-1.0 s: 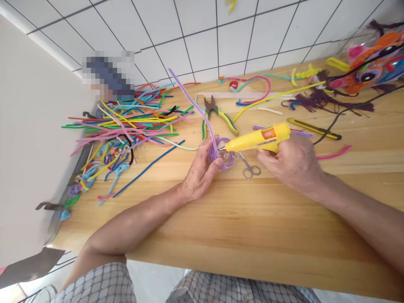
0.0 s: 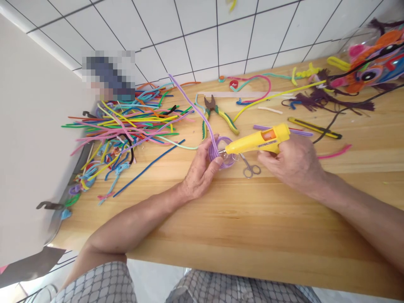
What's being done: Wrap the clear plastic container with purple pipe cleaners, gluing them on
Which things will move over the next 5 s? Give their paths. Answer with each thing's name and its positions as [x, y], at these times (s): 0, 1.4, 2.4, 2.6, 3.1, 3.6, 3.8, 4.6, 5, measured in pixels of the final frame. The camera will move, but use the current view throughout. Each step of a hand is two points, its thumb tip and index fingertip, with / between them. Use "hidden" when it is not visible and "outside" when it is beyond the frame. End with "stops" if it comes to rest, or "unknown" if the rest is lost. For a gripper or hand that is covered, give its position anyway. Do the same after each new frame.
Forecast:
yellow hot glue gun: [265, 139] [266, 135] [382, 121] [385, 120] [363, 129] stops
left hand: [220, 162]/[217, 136] [221, 163]/[219, 136] [223, 168]/[220, 140] [224, 166]/[223, 141] [225, 167]/[229, 144] stops
right hand: [269, 148]/[264, 149] [265, 145]/[261, 145] [362, 133]/[381, 131] [373, 130]/outside [225, 149]/[224, 133] [222, 148]/[231, 141] [221, 149]/[230, 144] [220, 149]/[231, 146] [221, 147]/[230, 140]

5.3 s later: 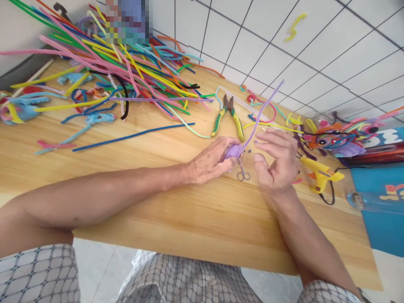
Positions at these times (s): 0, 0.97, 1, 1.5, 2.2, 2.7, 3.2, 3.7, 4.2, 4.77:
clear plastic container wrapped with purple pipe cleaner: [234, 154] [230, 147] stops
left hand: [237, 161]/[241, 147] [232, 153]/[236, 138] [232, 153]/[236, 138] [232, 154]/[238, 141] [233, 157]/[236, 141] [230, 154]/[236, 140] [231, 154]/[235, 137] [232, 155]/[234, 137] [231, 149]/[233, 138] [229, 151]/[232, 137]
right hand: [248, 154]/[253, 143] [228, 165]/[235, 145] [228, 165]/[235, 145] [228, 162]/[234, 145] [228, 162]/[234, 146] [227, 162]/[234, 147] [229, 161]/[235, 144] stops

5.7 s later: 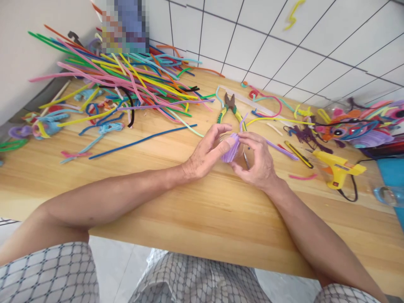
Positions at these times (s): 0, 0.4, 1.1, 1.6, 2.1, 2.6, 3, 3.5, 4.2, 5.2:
left hand: [233, 141]/[232, 132] [236, 141]/[232, 142] [235, 135]/[230, 141] [234, 135]/[231, 139] [222, 124]/[223, 130] [235, 145]/[233, 135] [233, 149]/[234, 137] [234, 154]/[237, 138] [232, 159]/[242, 140] [236, 154]/[233, 138]
right hand: [230, 161]/[237, 139] [230, 160]/[238, 139] [229, 161]/[239, 139] [229, 161]/[238, 139] [229, 160]/[238, 139] [229, 161]/[238, 140] [229, 161]/[240, 138] [244, 148]/[243, 143] [244, 147]/[247, 147] [229, 163]/[239, 139]

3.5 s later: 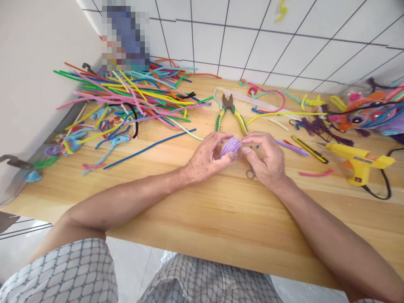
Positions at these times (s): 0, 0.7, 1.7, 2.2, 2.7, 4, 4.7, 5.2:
left hand: [233, 155]/[235, 138] [230, 160]/[239, 140] [234, 155]/[230, 139] [237, 157]/[233, 141] [241, 157]/[241, 140] [241, 159]/[236, 137] [239, 155]/[238, 138] [237, 148]/[232, 135]
right hand: [243, 148]/[241, 143] [242, 147]/[245, 147] [229, 164]/[235, 140] [230, 163]/[235, 143] [229, 164]/[233, 143] [232, 164]/[235, 141] [236, 159]/[236, 141] [239, 155]/[235, 149]

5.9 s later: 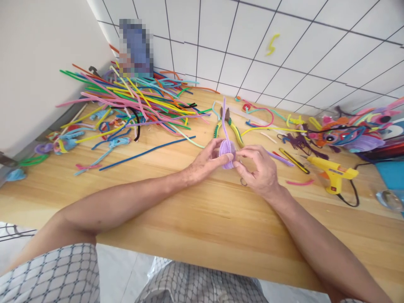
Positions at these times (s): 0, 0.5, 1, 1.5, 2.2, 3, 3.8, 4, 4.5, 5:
short purple pipe cleaner: [278, 157] [278, 157] [278, 157] [278, 157] [278, 157] [278, 157] [278, 157] [278, 157] [271, 154] [243, 122]
left hand: [235, 155]/[230, 143] [235, 155]/[230, 143] [234, 155]/[230, 143] [235, 155]/[230, 143] [233, 149]/[228, 143] [233, 152]/[228, 142] [236, 159]/[231, 144] [236, 159]/[232, 145] [237, 162]/[232, 146] [238, 170]/[237, 148]
right hand: [236, 161]/[234, 155] [236, 162]/[234, 157] [236, 162]/[235, 159] [241, 159]/[240, 160] [249, 161]/[249, 163] unknown

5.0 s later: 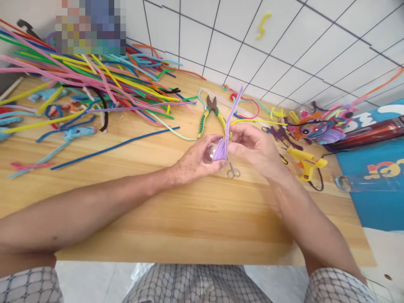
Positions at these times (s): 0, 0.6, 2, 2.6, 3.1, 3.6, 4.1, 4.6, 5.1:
yellow hot glue gun: [307, 161] [307, 161] hidden [294, 159] [286, 157] [298, 162] [302, 168] [304, 166] [306, 160]
short purple pipe cleaner: [234, 109] [263, 133] [259, 147] stops
left hand: [226, 163]/[225, 140] [227, 161]/[225, 140] [225, 158]/[220, 138] [227, 156]/[222, 138] [228, 156]/[223, 137] [228, 156]/[223, 137] stops
right hand: [226, 146]/[227, 135] [222, 149]/[228, 147] unknown

